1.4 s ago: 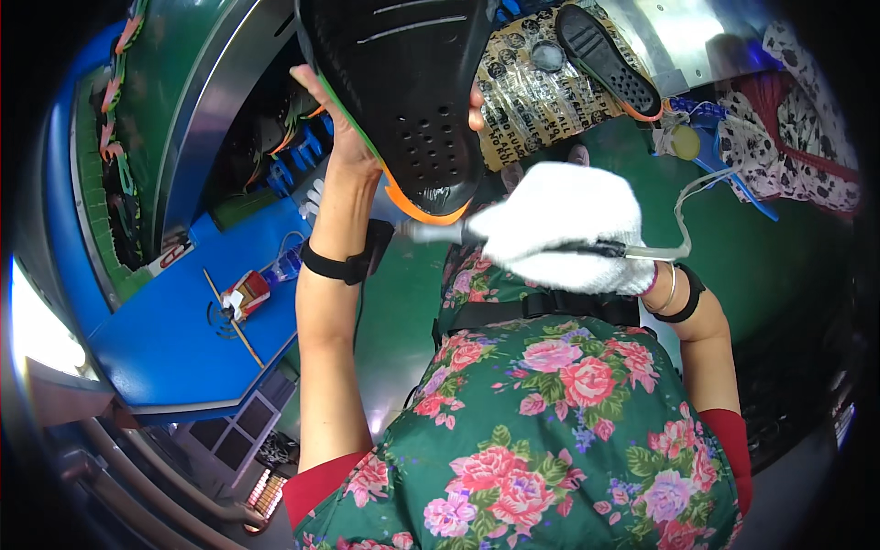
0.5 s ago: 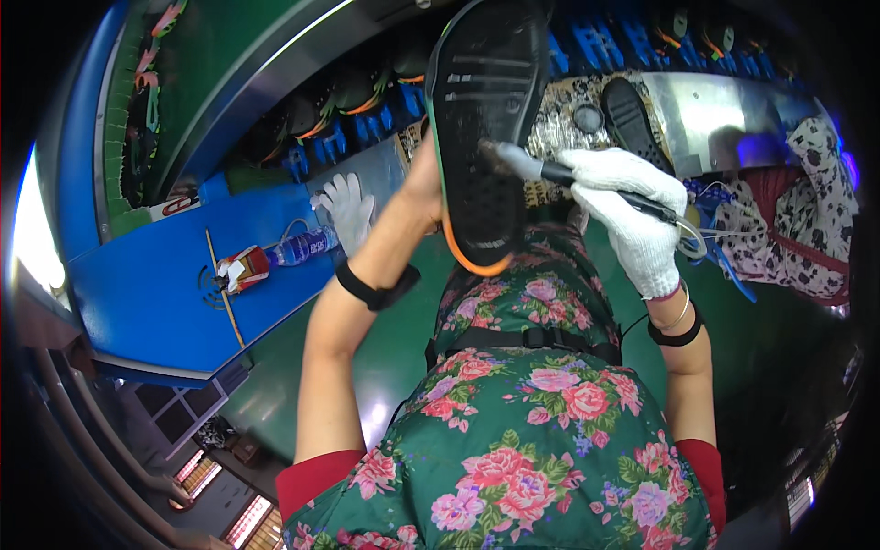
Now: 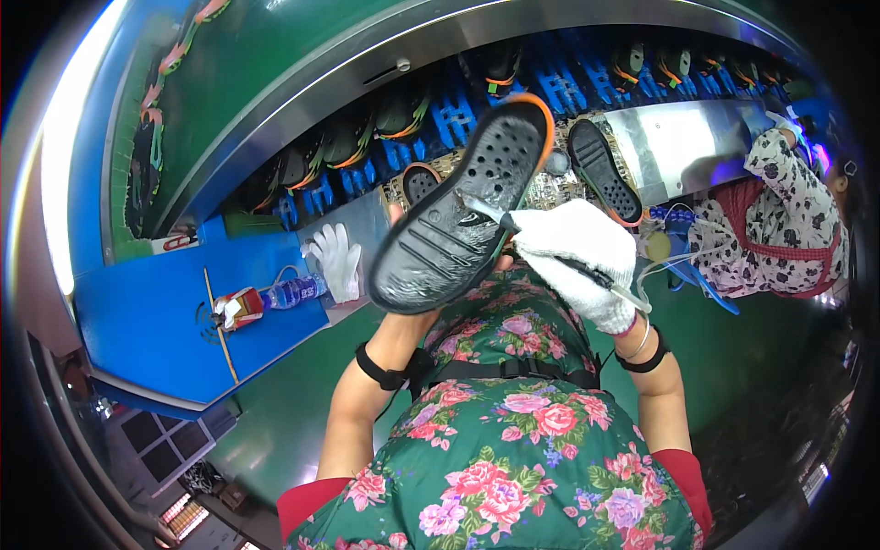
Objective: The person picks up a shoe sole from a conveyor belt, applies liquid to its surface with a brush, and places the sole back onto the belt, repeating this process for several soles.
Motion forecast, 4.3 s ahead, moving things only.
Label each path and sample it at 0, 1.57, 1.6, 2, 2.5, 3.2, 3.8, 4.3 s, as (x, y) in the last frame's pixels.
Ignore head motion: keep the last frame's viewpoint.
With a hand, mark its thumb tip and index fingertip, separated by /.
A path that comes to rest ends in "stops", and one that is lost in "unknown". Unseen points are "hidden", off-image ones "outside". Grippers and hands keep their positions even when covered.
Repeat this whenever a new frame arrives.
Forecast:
glue brush with feed tube: (539, 241) (490, 255) (494, 258) (512, 259) (502, 303) (487, 311) (479, 312) (474, 243)
black sole with orange and green trim: (465, 213) (433, 144) (431, 144) (403, 150) (407, 155) (458, 172) (454, 170) (379, 198)
left hand: (413, 207)/(478, 197) (388, 171)/(490, 135) (388, 168)/(493, 133) (369, 167)/(451, 124) (354, 169)/(443, 119) (377, 158)/(486, 154) (379, 157)/(469, 154) (312, 237)/(406, 196)
right hand: (532, 257)/(526, 241) (493, 264)/(484, 243) (489, 275)/(478, 258) (505, 279)/(499, 260) (490, 318)/(484, 310) (491, 327)/(467, 319) (481, 330)/(476, 319) (480, 261)/(474, 246)

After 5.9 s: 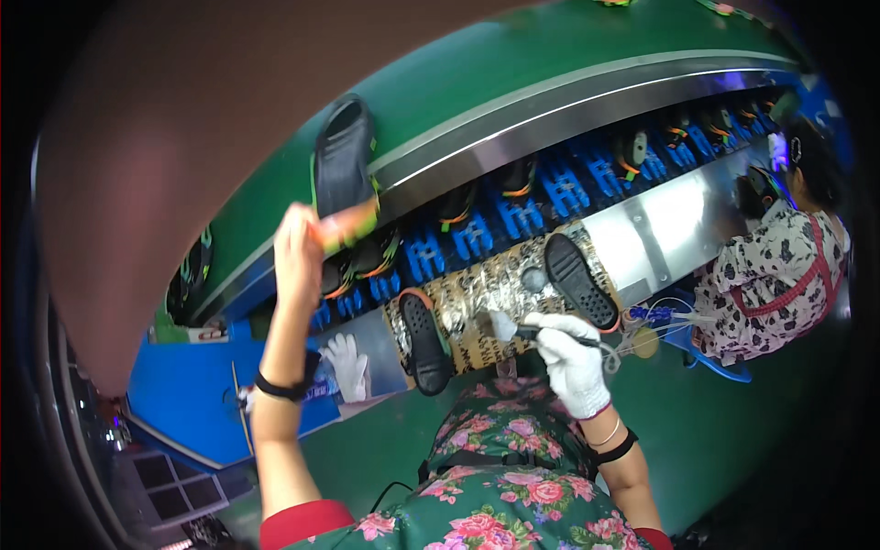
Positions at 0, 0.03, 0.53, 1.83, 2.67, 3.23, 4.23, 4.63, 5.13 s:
glue brush with feed tube: (543, 334) (539, 335) (436, 344) (417, 382) (432, 383) (444, 404) (449, 403) (449, 406) (435, 421)
black sole with orange and green trim: (345, 172) (340, 197) (408, 304) (419, 315) (399, 321) (381, 315) (360, 309) (359, 305) (371, 304)
left hand: (315, 199)/(322, 210) (312, 233)/(320, 238) (408, 343)/(426, 318) (387, 339)/(450, 323) (351, 333)/(440, 331) (333, 333)/(416, 320) (327, 324)/(404, 316) (355, 322)/(408, 319) (326, 325)/(411, 310)
right hand: (542, 338)/(537, 319) (541, 339)/(536, 319) (441, 354)/(434, 335) (417, 386)/(400, 370) (429, 400)/(411, 386) (433, 418)/(421, 405) (451, 410)/(445, 406) (447, 416)/(444, 408) (435, 433)/(421, 425)

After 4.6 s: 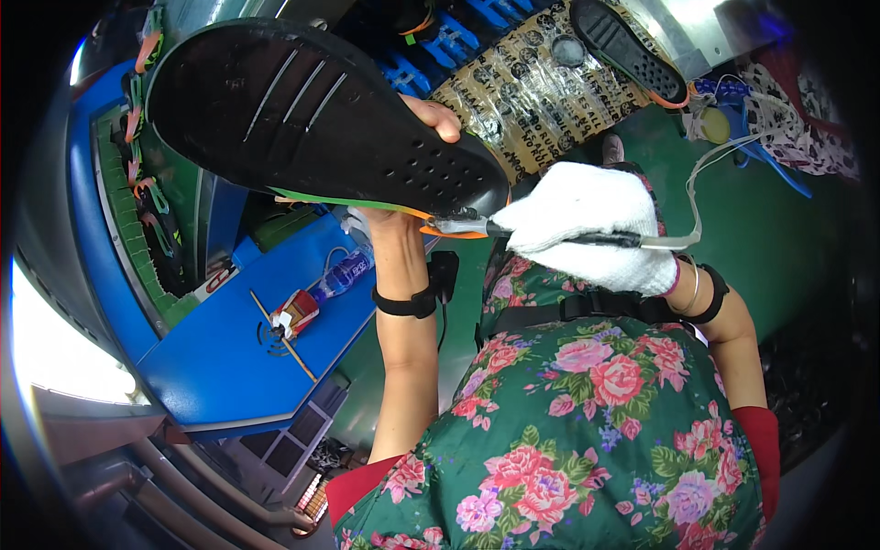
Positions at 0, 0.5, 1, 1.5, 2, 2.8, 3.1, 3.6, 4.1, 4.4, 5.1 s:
glue brush with feed tube: (529, 232) (515, 262) (531, 249) (559, 237) (557, 262) (550, 242) (573, 121) (573, 160) (505, 129) (508, 150) (516, 222)
black sole with orange and green trim: (330, 126) (350, 118) (371, 96) (389, 88) (456, 103) (483, 124) (490, 118) (480, 131) (499, 115) (485, 105) (417, 97)
left hand: (335, 153)/(418, 116) (298, 183)/(417, 101) (299, 173)/(441, 87) (295, 165)/(462, 78) (318, 122)/(492, 76) (401, 77)/(505, 86) (466, 120)/(512, 100) (395, 175)/(484, 121) (457, 151)/(529, 113) (437, 147)/(519, 111) (371, 133)/(479, 59)
right hand: (530, 249)/(523, 237) (518, 280)/(498, 275) (536, 269)/(525, 261) (562, 250)/(557, 232) (558, 283)/(540, 270) (554, 252)/(542, 244) (570, 137)/(553, 116) (571, 177)/(560, 160) (526, 177)/(473, 148) (526, 195)/(484, 168) (522, 236)/(494, 227)

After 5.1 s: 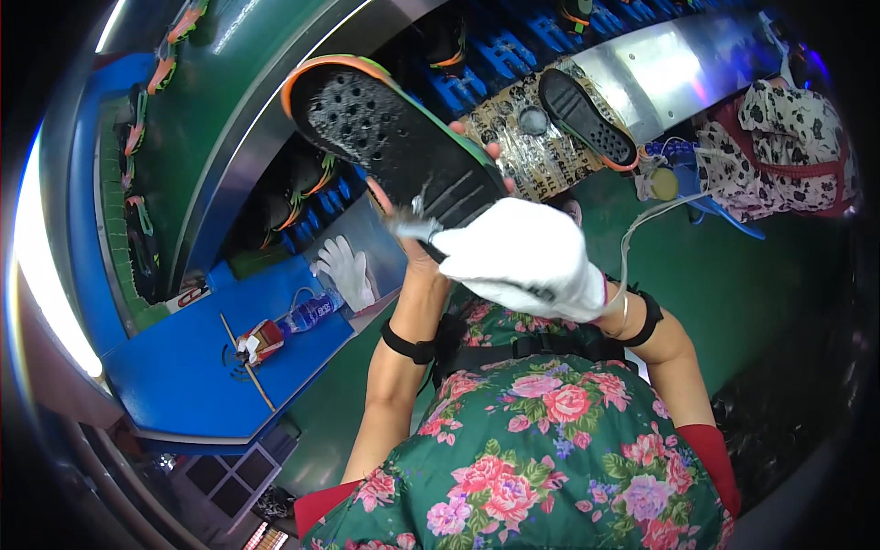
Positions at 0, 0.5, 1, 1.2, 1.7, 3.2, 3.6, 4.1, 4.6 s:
glue brush with feed tube: (472, 257) (481, 261) (499, 275) (485, 288) (489, 299) (521, 193) (585, 179) (601, 168) (530, 154)
black sole with orange and green trim: (401, 154) (375, 157) (391, 152) (415, 153) (460, 166) hidden hidden hidden hidden
black sole with orange and green trim: hidden hidden hidden hidden hidden hidden hidden outside (329, 130)
left hand: (360, 179)/(454, 126) (339, 178)/(406, 116) (333, 177)/(428, 118) (328, 169)/(446, 117) (380, 155)/(451, 147) (169, 234)/(180, 194) outside outside (351, 171)/(320, 141)
right hand: (476, 270)/(454, 259) (478, 286)/(460, 274) (496, 292)/(482, 281) (493, 305)/(466, 302) (492, 317)/(468, 313) (526, 194)/(516, 177) (582, 177)/(577, 161) (599, 169)/(593, 153) (542, 157)/(523, 132)

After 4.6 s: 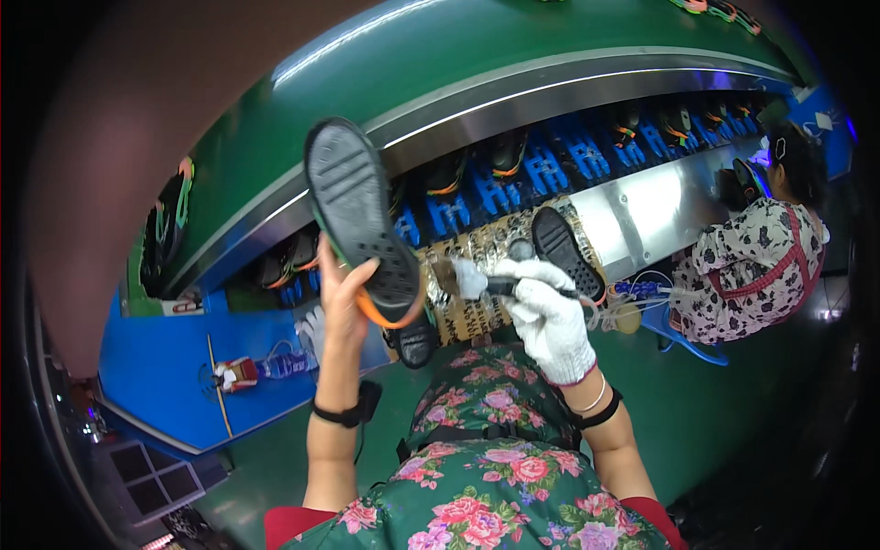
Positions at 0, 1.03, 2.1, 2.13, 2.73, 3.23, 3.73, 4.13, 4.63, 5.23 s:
glue brush with feed tube: (512, 286) (420, 320) (430, 333) (438, 321) (448, 350) (441, 376) (457, 363) (456, 369) (461, 372) (463, 371)
black sole with orange and green trim: (362, 220) (441, 297) (403, 298) (409, 296) (392, 288) (381, 278) (369, 273) (365, 265) (371, 256) (384, 254)
left hand: (370, 261)/(350, 224) (383, 307)/(451, 290) (360, 303)/(426, 284) (358, 303)/(426, 282) (333, 293)/(432, 287) (320, 293)/(417, 274) (299, 297)/(409, 268) (299, 299)/(406, 266) (298, 295)/(410, 260) (308, 281)/(420, 250)
right hand: (521, 290)/(511, 268) (436, 326)/(422, 294) (437, 351)/(423, 331) (443, 344)/(431, 323) (445, 367)/(433, 348) (437, 386)/(425, 374) (454, 380)/(446, 368) (456, 380)/(451, 372) (457, 386)/(451, 375) (456, 387)/(453, 378)

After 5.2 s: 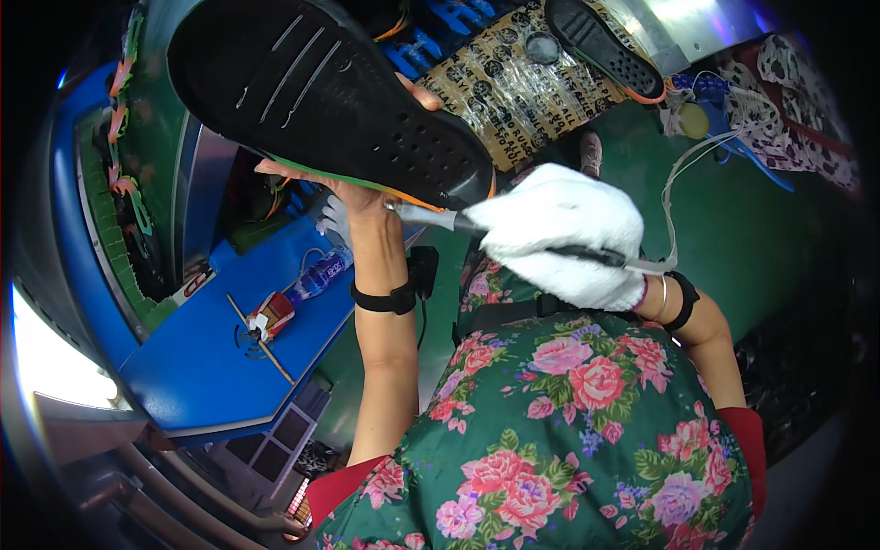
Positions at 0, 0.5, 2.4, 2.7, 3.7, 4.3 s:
glue brush with feed tube: (506, 232) (524, 238) (544, 163) (528, 171) (497, 146) (485, 221)
black sole with orange and green trim: (337, 107) (334, 90) (467, 148) (439, 138) (445, 123) (382, 108)
left hand: (258, 193)/(386, 79) (247, 205)/(410, 83) (420, 147)/(487, 121) (381, 175)/(449, 116) (395, 154)/(466, 108) (341, 141)/(436, 63)
right hand: (503, 259)/(494, 248) (523, 251)/(513, 235) (540, 175)/(524, 157) (521, 182)/(509, 170) (497, 170)/(468, 157) (484, 243)/(470, 229)

